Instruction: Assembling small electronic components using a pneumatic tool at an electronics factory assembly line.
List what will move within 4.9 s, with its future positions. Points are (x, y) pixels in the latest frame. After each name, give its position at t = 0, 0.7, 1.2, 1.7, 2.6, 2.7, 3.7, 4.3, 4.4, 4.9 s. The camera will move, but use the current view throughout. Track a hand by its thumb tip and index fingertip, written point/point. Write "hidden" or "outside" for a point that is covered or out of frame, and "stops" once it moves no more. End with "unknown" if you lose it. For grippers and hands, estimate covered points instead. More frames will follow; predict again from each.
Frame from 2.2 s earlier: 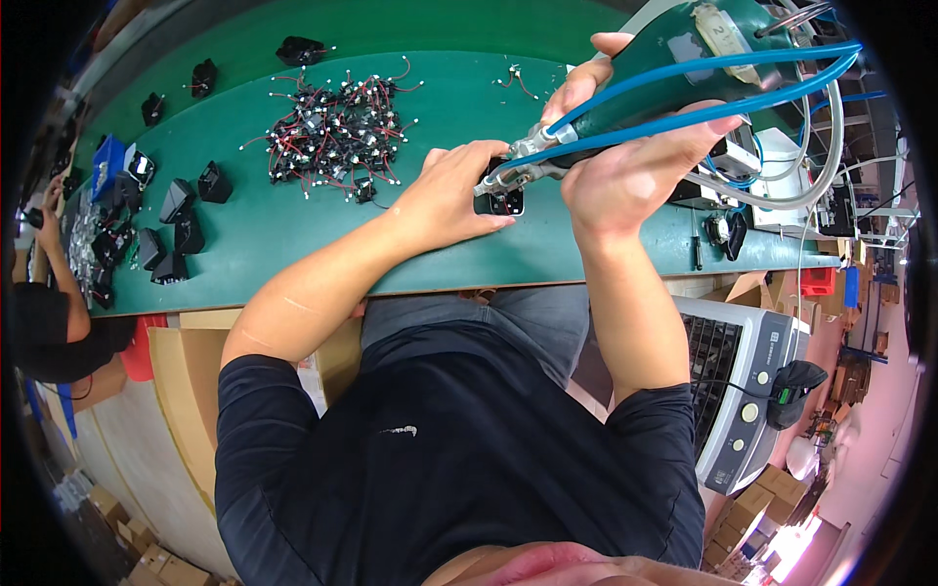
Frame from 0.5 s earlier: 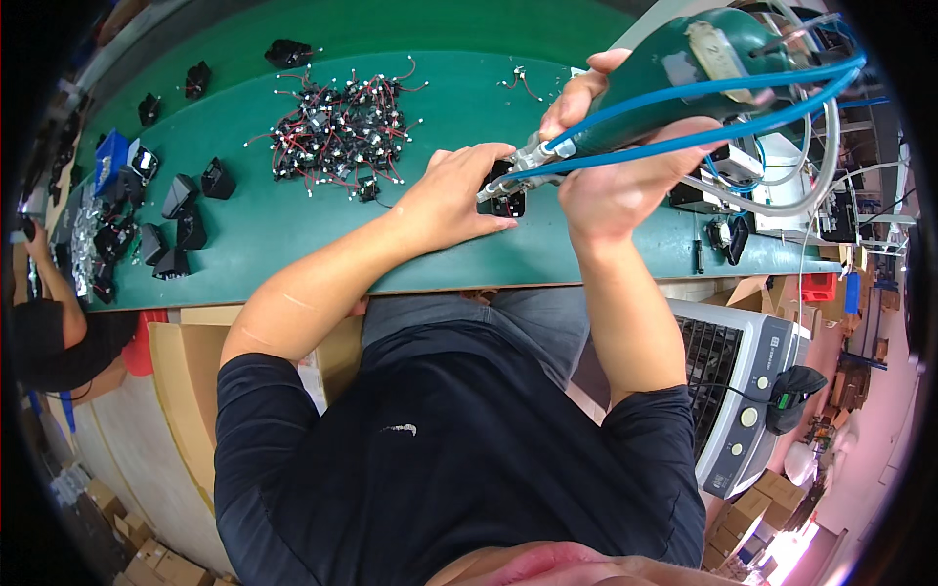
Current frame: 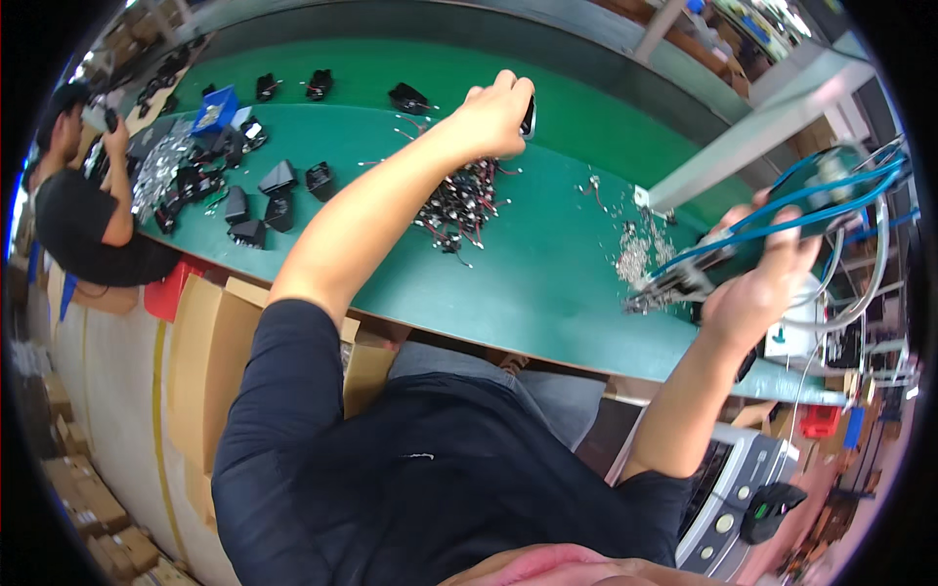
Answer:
green pneumatic screwdriver: (769, 227) (743, 186) stops
black plastic housing: (525, 117) (497, 115) stops
black plastic housing: (321, 182) (325, 185) (357, 183) (424, 291) (543, 221) (567, 214) (563, 276) stops
small circuit board with wires: (451, 243) (451, 243) (454, 238) (478, 263) (553, 294) (549, 302) (567, 291) (566, 287) (567, 287) (562, 280)
left hand: (510, 142)/(522, 99) (306, 196)/(348, 157) (367, 198)/(378, 142) (432, 304)/(448, 280) (542, 256)/(543, 181) (571, 249)/(570, 183) (549, 304)/(584, 254) (551, 311)/(587, 261) (551, 312)/(587, 262) (552, 300)/(586, 255)
right hand: (789, 216)/(786, 187) (559, 255)/(579, 229) (452, 248)/(453, 225) (467, 270)/(476, 250) (541, 303)/(556, 290) (549, 306)/(557, 300) (566, 305)/(577, 300) (566, 304)/(574, 296) (565, 303)/(573, 297) (567, 302)/(570, 289)

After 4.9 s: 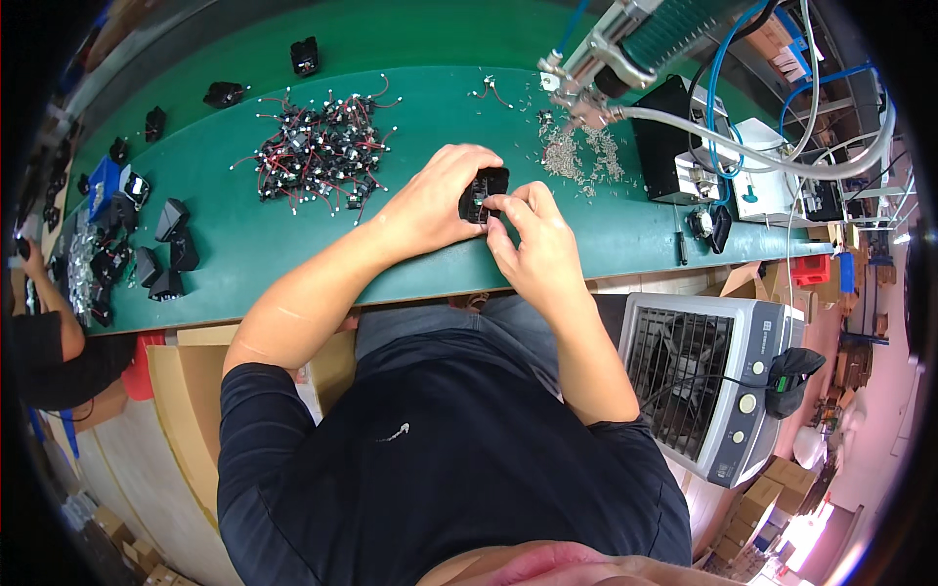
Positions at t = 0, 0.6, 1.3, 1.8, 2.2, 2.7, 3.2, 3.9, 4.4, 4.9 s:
green pneumatic screwdriver: (660, 35) (683, 39) (659, 89) (659, 90) (659, 92) (656, 93) (649, 101) (629, 76) (625, 79) (694, 35)
small circuit board with wires: (481, 202) (478, 183) hidden hidden hidden hidden hidden hidden hidden hidden
left hand: (481, 226)/(500, 166) (488, 213)/(485, 164) (492, 226)/(481, 192) (492, 225)/(474, 195) (491, 226)/(472, 196) (491, 226)/(473, 197) (494, 225)/(474, 198) (493, 227)/(490, 162) (494, 230)/(491, 165) (490, 225)/(493, 144)
right hand: (497, 223)/(495, 208) (799, 9)/outside (739, 154)/(595, 47) (742, 163)/(591, 47) (746, 167)/(592, 49) (738, 164)/(589, 51) (730, 159)/(584, 61) (720, 134)/(564, 38) (707, 138)/(556, 51) (784, 93)/outside

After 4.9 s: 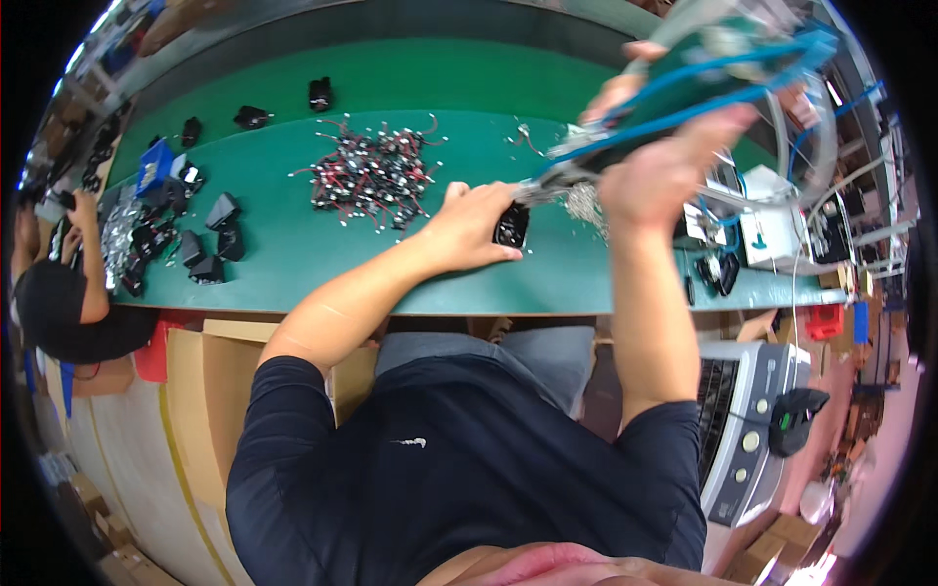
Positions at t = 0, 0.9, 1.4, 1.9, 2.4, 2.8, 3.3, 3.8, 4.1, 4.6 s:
green pneumatic screwdriver: (682, 91) (641, 44) (641, 44) (641, 44) (641, 44) (641, 44) (641, 44) (683, 132) (679, 148) (652, 157)
black plastic housing: (511, 226) (382, 90) stops
black plastic housing: (223, 211) (214, 202) (210, 196) (390, 216) (521, 249) (514, 251) (513, 247) (515, 234) stops
small circuit board with wires: hidden hidden (401, 219) (484, 245) (521, 261) (510, 257) (509, 254) (511, 241) (507, 246) hidden
left hand: (515, 260)/(522, 188) (246, 174)/(225, 159) (220, 183)/(210, 190) (370, 177)/(413, 183) (515, 280)/(540, 218) (512, 280)/(533, 220) (505, 271)/(533, 219) (515, 270)/(520, 207) (512, 272)/(509, 234) (517, 273)/(504, 247)
right hand: (756, 131)/(640, 52) (635, 195)/(678, 176) (404, 223)/(408, 219) (483, 248)/(486, 242) (527, 272)/(533, 266) (518, 272)/(522, 264) (515, 263)/(520, 257) (693, 135)/(733, 114) (772, 133)/(700, 76) (720, 225)/(606, 120)

